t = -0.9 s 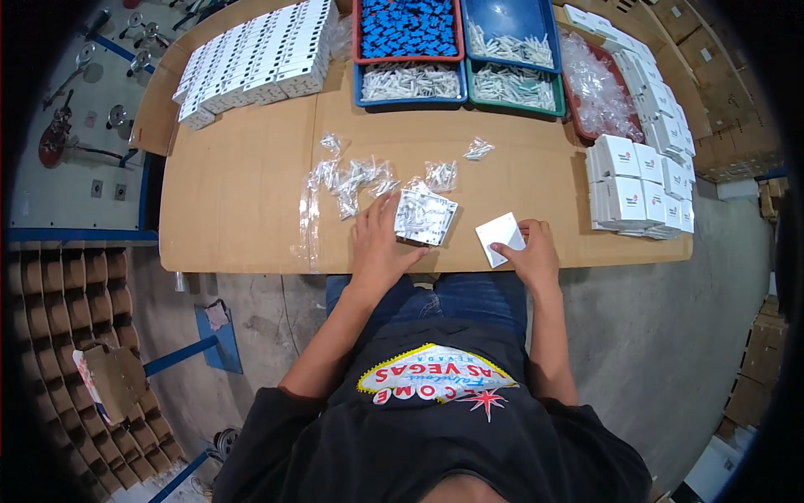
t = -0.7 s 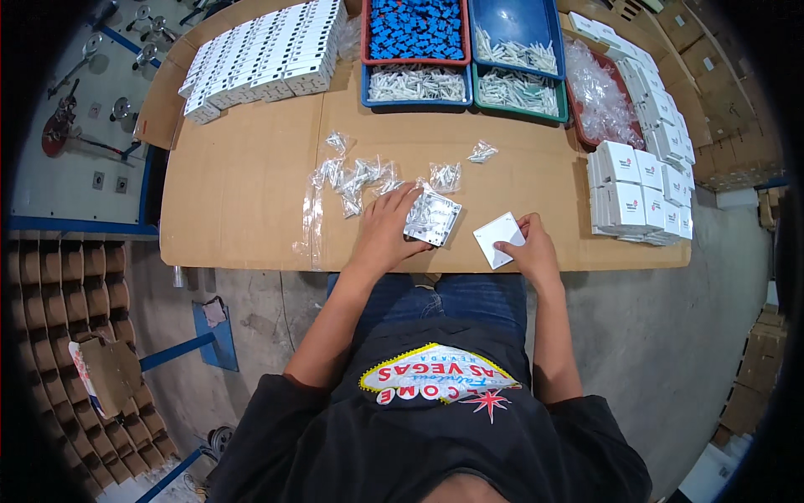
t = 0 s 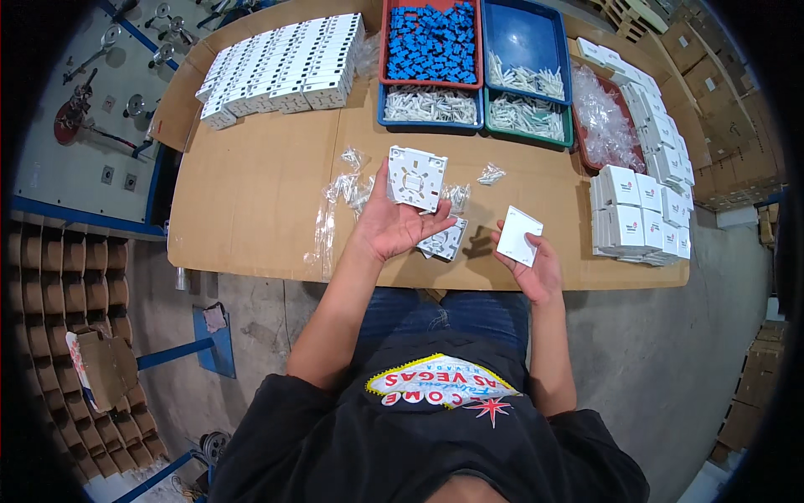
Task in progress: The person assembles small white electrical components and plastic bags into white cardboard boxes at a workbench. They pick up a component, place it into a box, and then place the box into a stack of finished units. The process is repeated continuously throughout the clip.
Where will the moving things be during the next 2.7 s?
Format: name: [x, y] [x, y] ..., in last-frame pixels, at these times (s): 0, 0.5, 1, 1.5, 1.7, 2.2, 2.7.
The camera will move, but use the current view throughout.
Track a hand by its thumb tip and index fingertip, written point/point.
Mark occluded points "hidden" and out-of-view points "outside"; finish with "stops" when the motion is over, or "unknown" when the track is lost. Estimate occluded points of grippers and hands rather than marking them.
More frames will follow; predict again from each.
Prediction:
white perforated plastic base: [416, 179] [435, 229] [425, 232] [430, 229] [431, 229] [430, 230] [464, 249]
white square cover plate: [519, 235] [499, 231] [443, 231] [441, 230] [441, 229] [440, 231] [471, 254]
left hand: [383, 159]/[438, 171] [435, 229]/[433, 194] [405, 213]/[433, 189] [408, 217]/[435, 191] [410, 222]/[436, 193] [447, 241]/[437, 195] [472, 271]/[481, 216]
right hand: [533, 233]/[510, 219] [526, 213]/[493, 201] [430, 239]/[456, 202] [423, 247]/[453, 205] [422, 249]/[453, 208] [457, 229]/[452, 213] [504, 200]/[471, 227]

